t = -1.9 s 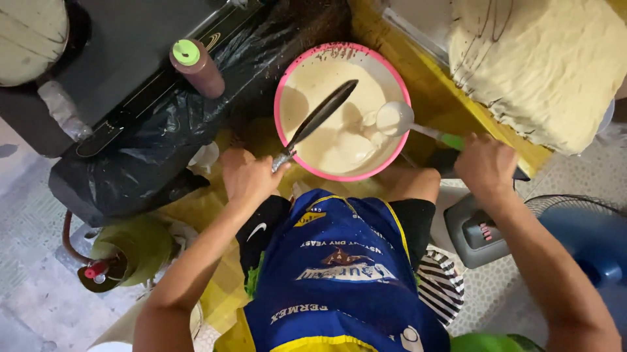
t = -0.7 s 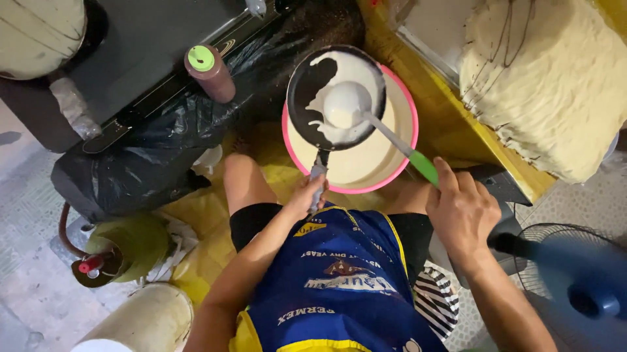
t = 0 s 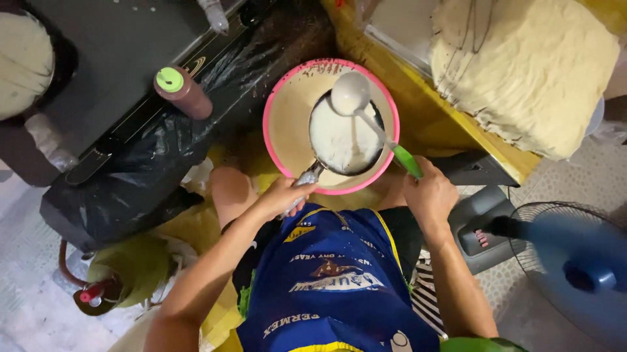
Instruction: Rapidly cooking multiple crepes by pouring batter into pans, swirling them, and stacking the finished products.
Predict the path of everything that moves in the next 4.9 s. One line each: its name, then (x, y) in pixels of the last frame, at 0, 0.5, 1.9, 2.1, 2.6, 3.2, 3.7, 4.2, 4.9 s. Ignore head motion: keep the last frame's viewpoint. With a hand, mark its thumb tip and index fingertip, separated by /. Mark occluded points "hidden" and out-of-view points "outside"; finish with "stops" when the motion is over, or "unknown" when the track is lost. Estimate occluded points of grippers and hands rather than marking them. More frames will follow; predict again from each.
black crepe pan with wrapped handle: (346, 134) (354, 139) (332, 115) (330, 113) (301, 99) outside outside outside outside
black crepe pan with wrapped handle: (214, 14) (214, 14) (214, 14) (214, 14) (214, 14) outside (409, 32) (470, 24) outside
ladle with green handle: (372, 122) (380, 120) (362, 171) (358, 176) (366, 169) stops
crepe with chocolate stripes: hidden hidden hidden hidden outside outside (402, 48) (433, 43) (478, 36)
crepe with chocolate stripes: (344, 134) (352, 140) hidden hidden (302, 100) outside outside outside outside
left hand: (314, 186)/(304, 198) (314, 195)/(309, 209) (280, 166)/(261, 167) (273, 161)/(261, 167) (287, 172)/(276, 183) (208, 12)/(222, 38) outside/(206, 2) outside/(166, 5) (351, 216)/(330, 169)
right hand: (413, 179)/(418, 160) (416, 181)/(425, 166) (384, 193)/(383, 185) (370, 197)/(375, 189) (340, 102)/(341, 92) outside (438, 116)/(418, 116) (478, 109)/(492, 80) (505, 50)/(519, 13)

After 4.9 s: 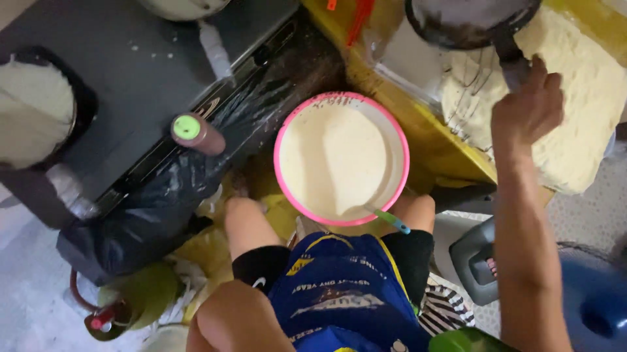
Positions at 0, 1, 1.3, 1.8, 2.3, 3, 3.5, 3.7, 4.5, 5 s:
black crepe pan with wrapped handle: (472, 16) (261, 124) (267, 132) (283, 130) (319, 159) (302, 159) (92, 238) (174, 201) (340, 168) (109, 215)
chocolate squeeze bottle with green cap: (198, 135) (198, 135) (198, 135) (198, 135) (198, 135) (198, 135) (171, 135) (228, 128) (397, 192) (237, 138)
crepe with chocolate stripes: (485, 83) (470, 76) (459, 72) stops
left hand: (352, 331)/(327, 283) (288, 221)/(284, 221) (291, 222)/(289, 221) (300, 222)/(295, 224) (313, 248)/(297, 251) (298, 256)/(288, 260) (186, 305)/(181, 309) (219, 281)/(219, 291) (321, 238)/(317, 249) (198, 287)/(200, 293)
right hand: (517, 96)/(529, 61) (444, 107)/(448, 96) (448, 102)/(442, 99) (417, 110)/(419, 113) (340, 117)/(345, 114) (458, 262)/(465, 260) (175, 160)/(193, 111) (226, 140)/(243, 103) (381, 204)/(389, 166) (218, 169)/(224, 136)

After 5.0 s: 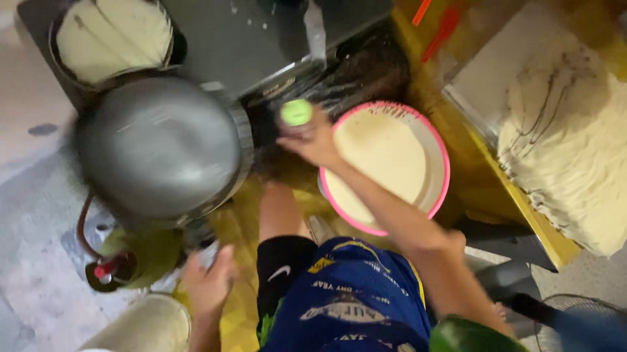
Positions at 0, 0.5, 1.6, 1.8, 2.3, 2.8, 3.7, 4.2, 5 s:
black crepe pan with wrapped handle: (159, 152) (303, 142) (389, 154) (377, 139) (388, 141) (416, 180) (430, 188) (420, 185) (399, 160)
ladle with green handle: hidden hidden (429, 175) (438, 164) (444, 171) (450, 178) (476, 182) (465, 181) (408, 221)
chocolate squeeze bottle with green cap: (297, 119) (265, 109) stops
left hand: (229, 250)/(228, 257) (296, 239)/(288, 244) (354, 189)/(343, 199) (349, 181)/(340, 194) (363, 209)/(362, 219) (386, 210)/(370, 222) (382, 233)/(371, 243) (378, 226)/(362, 232) (337, 194)/(335, 198)
right hand: (285, 142)/(300, 112) (379, 199)/(388, 186) (480, 228)/(481, 205) (482, 218)/(485, 193) (496, 232)/(497, 206) (476, 233)/(486, 212) (489, 240)/(504, 223) (477, 237)/(489, 222) (426, 241)/(422, 232)

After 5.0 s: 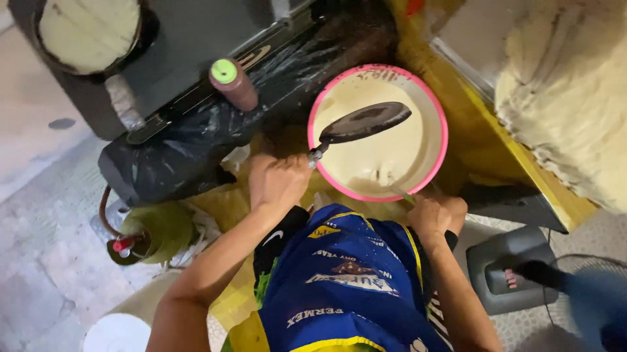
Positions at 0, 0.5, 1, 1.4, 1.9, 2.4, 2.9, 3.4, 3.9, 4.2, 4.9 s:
black crepe pan with wrapped handle: (364, 122) (351, 104) (249, 9) (55, 31) (86, 39) stops
black crepe pan with wrapped handle: (88, 29) (88, 29) outside outside (540, 84) (539, 73) (364, 20) (141, 132) (277, 121) (386, 151) (345, 121)
chocolate squeeze bottle with green cap: (233, 84) (233, 84) (233, 84) (233, 84) (233, 84) (233, 84) (233, 84) (233, 84) (355, 138) (427, 151) (413, 124)
crepe with chocolate stripes: (88, 29) (88, 29) outside outside (545, 81) (552, 70) (559, 59) stops
left hand: (301, 163)/(300, 167) (315, 172)/(307, 174) (236, 143)/(240, 145) (97, 94)/(122, 101) (53, 124)/(82, 120) unknown
right hand: (416, 208)/(413, 200) (266, 157)/(267, 142) (51, 50)/(55, 59) (333, 92)/(307, 76) (509, 178)/(500, 164) (535, 158)/(568, 132) (392, 118)/(384, 137) (226, 117)/(254, 70) (322, 144)/(348, 107) (399, 169)/(420, 143) (378, 122)/(419, 99)

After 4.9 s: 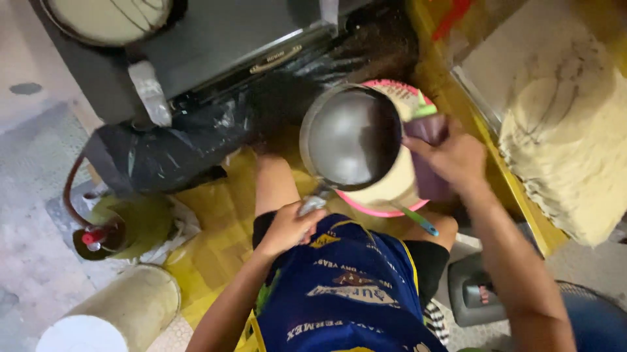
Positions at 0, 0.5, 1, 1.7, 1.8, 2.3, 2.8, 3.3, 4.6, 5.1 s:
black crepe pan with wrapped handle: (353, 137) (134, 113) (353, 149) (363, 143) (366, 145) (351, 128) (377, 111) (383, 162) (363, 155) (360, 160)
ladle with green handle: (413, 217) (413, 217) (404, 203) (431, 190) (431, 182) (455, 149) (440, 177) (430, 167) (412, 208) (381, 214)
chocolate squeeze bottle with green cap: (429, 152) (258, 77) (278, 86) stops
left hand: (321, 213)/(312, 223) (215, 236)/(209, 226) (324, 205)/(307, 214) (333, 183)/(317, 191) (335, 179)/(322, 189) (321, 175)/(320, 192) (355, 186)/(351, 193) (363, 191)/(345, 196) (319, 193)/(311, 183) (323, 187)/(313, 175)
right hand: (402, 145)/(437, 130) (255, 109)/(278, 66) (419, 214)/(418, 219) (459, 230)/(463, 216) (459, 228)/(458, 209) (468, 198)/(473, 177) (470, 234)/(468, 212) (438, 217)/(449, 204) (420, 233)/(437, 235) (385, 230)/(391, 229)

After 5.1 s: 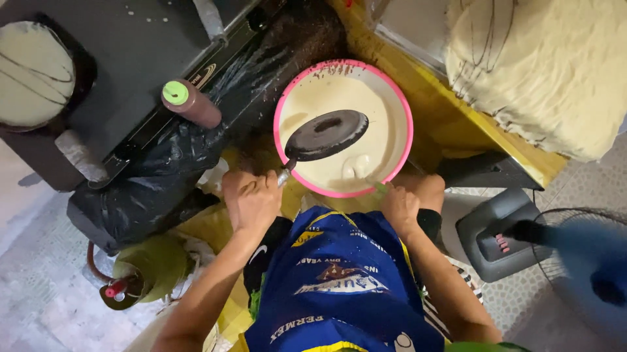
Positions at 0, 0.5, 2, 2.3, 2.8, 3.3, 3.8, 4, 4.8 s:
black crepe pan with wrapped handle: (209, 17) (209, 17) (456, 59) (530, 35) (515, 0) (292, 10) (60, 208) (127, 170) (348, 136)
black crepe pan with wrapped handle: (326, 135) (329, 130) outside outside outside outside outside outside hidden
ladle with green handle: (372, 181) (387, 183) stops
chocolate squeeze bottle with green cap: (191, 104) (191, 104) (191, 104) (191, 104) (191, 104) (191, 104) (156, 113) (196, 106) (407, 147)
crepe with chocolate stripes: hidden hidden (479, 14) (453, 14) (412, 16) stops
left hand: (284, 180)/(269, 172) (285, 180)/(269, 175) outside/(200, 3) (253, 71)/(256, 109) (314, 162)/(291, 167) (332, 168)/(319, 138) (176, 267)/(171, 269) (207, 249)/(201, 252) (334, 204)/(325, 223)
right hand: (384, 194)/(391, 191) (382, 120)/(378, 94) (467, 146)/(466, 158) (510, 139)/(539, 109) (528, 94)/(549, 54) (338, 135)/(333, 143) (160, 147)/(170, 87) (186, 118)/(207, 78) (389, 161)/(391, 143)

